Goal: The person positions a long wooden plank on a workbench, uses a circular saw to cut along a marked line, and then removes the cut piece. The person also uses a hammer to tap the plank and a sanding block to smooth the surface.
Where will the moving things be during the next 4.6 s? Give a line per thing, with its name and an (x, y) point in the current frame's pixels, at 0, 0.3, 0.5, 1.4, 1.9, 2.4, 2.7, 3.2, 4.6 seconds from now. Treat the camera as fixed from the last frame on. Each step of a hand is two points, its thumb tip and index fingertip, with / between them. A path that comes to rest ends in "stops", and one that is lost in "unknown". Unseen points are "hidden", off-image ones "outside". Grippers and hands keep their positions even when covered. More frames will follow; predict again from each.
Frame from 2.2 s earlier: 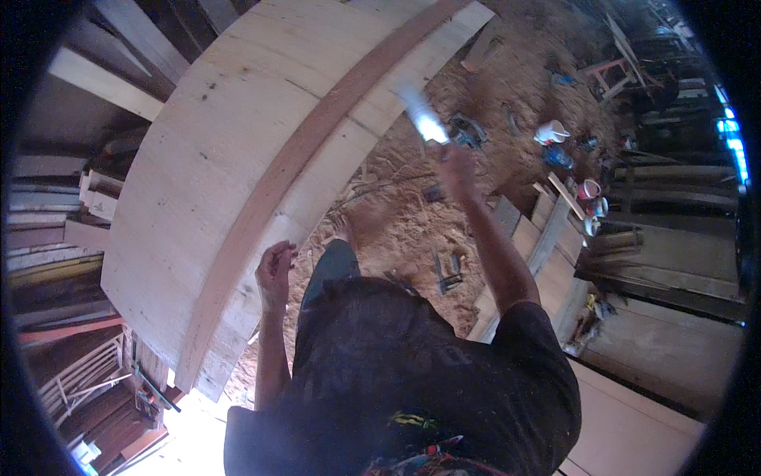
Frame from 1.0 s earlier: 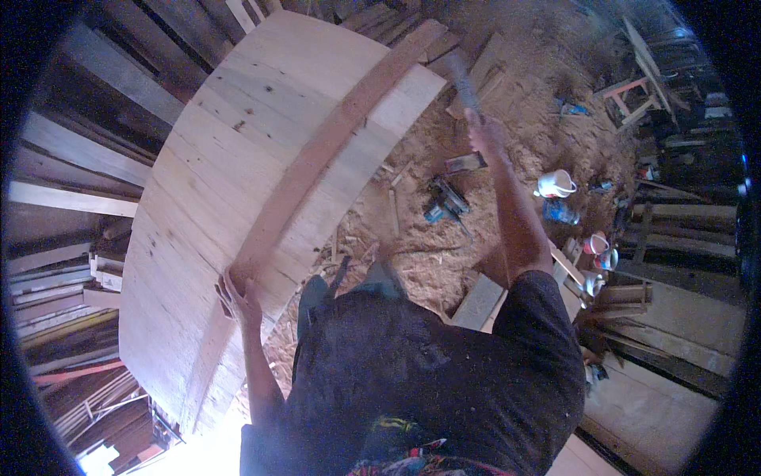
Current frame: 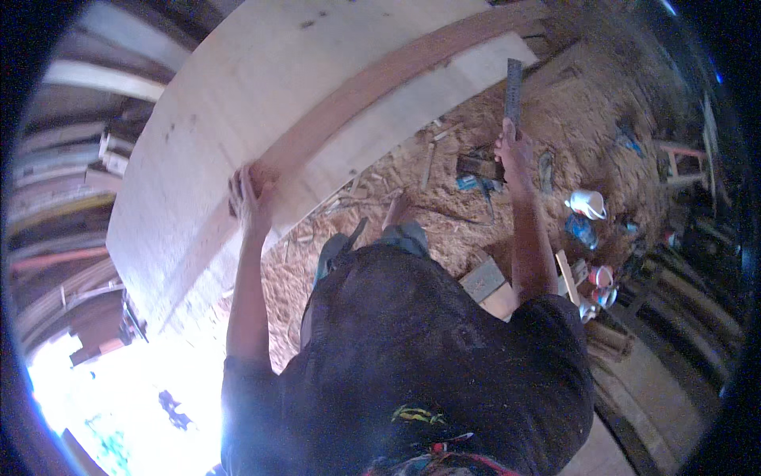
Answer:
long reddish wooden plank: (289, 152) (250, 162) stops
metal try square: (511, 117) (379, 183) (421, 181) (263, 289) (244, 304) (218, 339) (196, 371) (168, 370) (130, 305)
left hand: (268, 185)/(245, 167) (282, 233)/(257, 212) (266, 274)/(237, 260) (319, 344)/(321, 339) (306, 348)/(309, 346) (279, 376)/(283, 370) (276, 375)/(280, 368) (201, 377)/(202, 370) (158, 300)/(160, 298)
right hand: (486, 131)/(484, 134) (403, 194)/(411, 197) (427, 175)/(427, 189) (299, 271)/(315, 270) (271, 292)/(279, 290) (237, 321)/(247, 322) (208, 355)/(218, 354) (178, 355)/(186, 359) (181, 311)/(188, 311)

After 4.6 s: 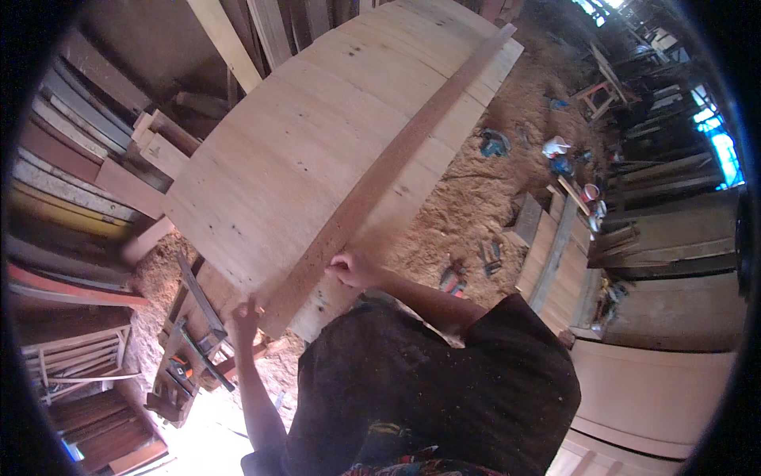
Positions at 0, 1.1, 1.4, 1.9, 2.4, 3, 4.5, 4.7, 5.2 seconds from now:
long reddish wooden plank: (398, 155) (407, 144) (417, 131) (428, 125) (430, 120) (446, 98) (464, 77) stops
left hand: (249, 303)/(245, 308) (333, 254)/(303, 227) (340, 252)/(308, 211) (375, 229)/(340, 185) (397, 191)/(365, 153) (408, 172)/(377, 140) (447, 120)/(421, 91) (449, 120)/(421, 94) (452, 122)/(427, 98)
right hand: (327, 270)/(334, 273) (388, 231)/(386, 230) (433, 206)/(433, 206) (452, 124)/(443, 102) (453, 120)/(419, 90) (464, 102)/(444, 73) (493, 69)/(467, 43) (492, 68)/(465, 40) (499, 66)/(468, 55)

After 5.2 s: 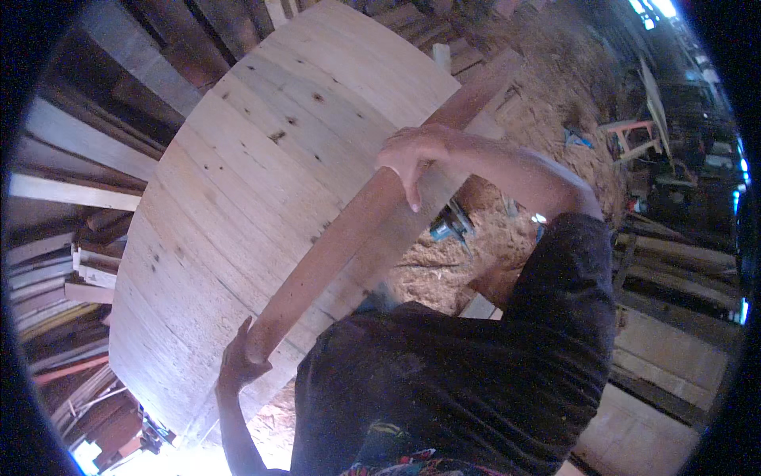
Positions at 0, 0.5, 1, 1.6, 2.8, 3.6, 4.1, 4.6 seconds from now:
long reddish wooden plank: (321, 264) (297, 297) (264, 309) (212, 374) (210, 384) stops
hammer with green and black handle: (162, 439) (162, 439) (162, 439) (162, 439) (162, 439) (160, 438) (182, 468) outside
left hand: (270, 367)/(248, 319) (275, 346)/(261, 323) (254, 333)/(233, 321) (265, 437)/(249, 439) (215, 463)/(210, 462) (169, 420)/(172, 422) (181, 449)/(175, 444) (255, 468)/(250, 460)
right hand: (416, 202)/(367, 162) (406, 182)/(378, 164) (346, 210)/(325, 185) (227, 399)/(215, 392) (210, 454)/(209, 450) (258, 460)/(260, 457) (255, 446)/(258, 443) (271, 467)/(264, 456)

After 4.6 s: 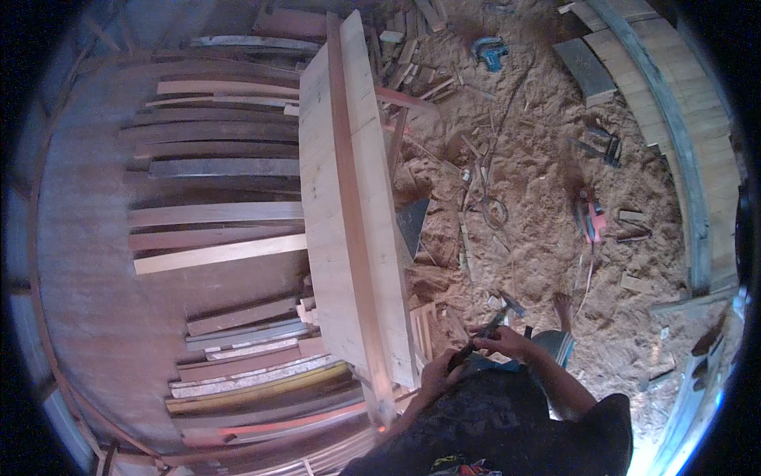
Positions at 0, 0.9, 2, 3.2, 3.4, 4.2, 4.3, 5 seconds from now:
long reddish wooden plank: (348, 196) (360, 244) (371, 309) (379, 300) (380, 303) (381, 297) (383, 296) (377, 273)
hammer with green and black handle: (487, 331) (559, 333) (354, 395) (356, 393) (356, 391) (363, 394) (358, 391) (375, 393)
left hand: (463, 364)/(456, 353) (390, 380)/(369, 375) (378, 393)/(386, 386) (384, 393)/(391, 384) (385, 393)/(394, 386) (385, 395)/(394, 388) (386, 394)/(395, 386) (402, 388)/(403, 381)
right hand: (477, 340)/(475, 338) (566, 326)/(569, 334) (392, 384)/(398, 377) (389, 384)/(397, 379) (389, 382)/(396, 377) (399, 385)/(407, 378) (389, 384)/(398, 377) (417, 380)/(423, 373)

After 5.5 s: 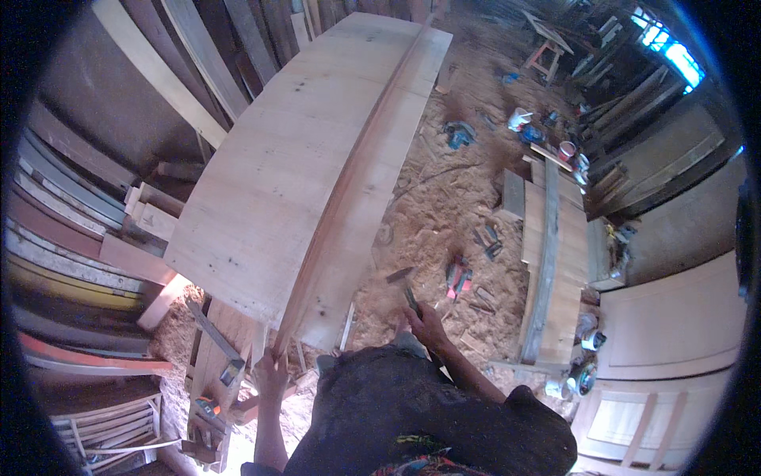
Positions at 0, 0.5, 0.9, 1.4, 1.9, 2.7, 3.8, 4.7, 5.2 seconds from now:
long reddish wooden plank: (351, 167) (367, 124) (368, 123) (374, 112) (374, 111) (392, 72) (394, 66) (388, 68) (390, 86)
hammer with green and black handle: (413, 303) (469, 233) (456, 170) (412, 96) (400, 90) (427, 63) (420, 40) (416, 41) (450, 78)
left hand: (285, 355)/(273, 352) (292, 277)/(254, 262) (366, 140)/(347, 124) (375, 123)/(367, 117) (374, 125)/(367, 119) (392, 82)/(377, 72) (393, 75)/(385, 76) (390, 77)/(380, 77) (392, 101)/(382, 86)
right hand: (405, 306)/(410, 309) (454, 236)/(454, 242) (446, 175)/(443, 185) (407, 102)/(398, 111) (396, 95)/(392, 102) (424, 68)/(417, 73) (416, 44)/(413, 48) (411, 45)/(410, 51) (444, 84)/(443, 87)

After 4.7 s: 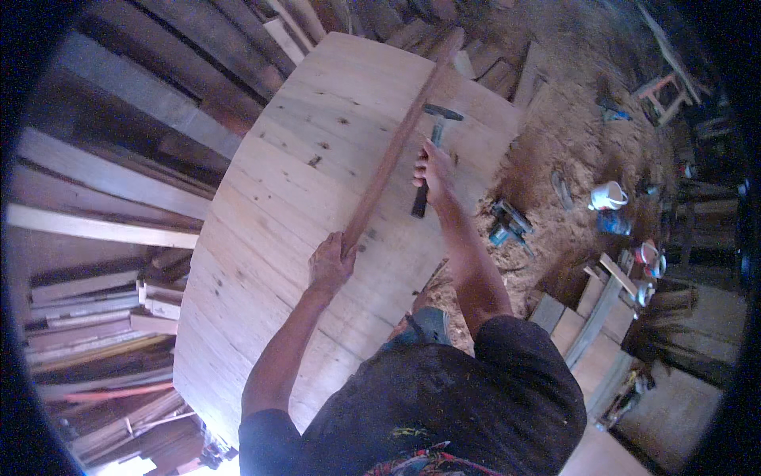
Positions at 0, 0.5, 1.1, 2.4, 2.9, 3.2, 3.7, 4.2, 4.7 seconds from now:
long reddish wooden plank: (353, 232) (300, 330) (282, 436) outside outside outside outside outside outside
hammer with green and black handle: (432, 149) (474, 256) (397, 326) (218, 444) (218, 445) (214, 442) (217, 448) stops
left hand: (356, 247)/(344, 237) (347, 304)/(334, 276) (316, 403)/(290, 383) outside outside (227, 468)/(215, 475) (214, 446)/(204, 454) (217, 446)/(206, 455) (261, 451)/(260, 447)
right hand: (427, 143)/(424, 157) (468, 249)/(470, 241) (394, 317)/(398, 297) (225, 438)/(224, 427) (224, 440)/(218, 430) (224, 440)/(217, 429) (269, 458)/(270, 453) (320, 449)/(326, 444) (374, 422)/(375, 420)

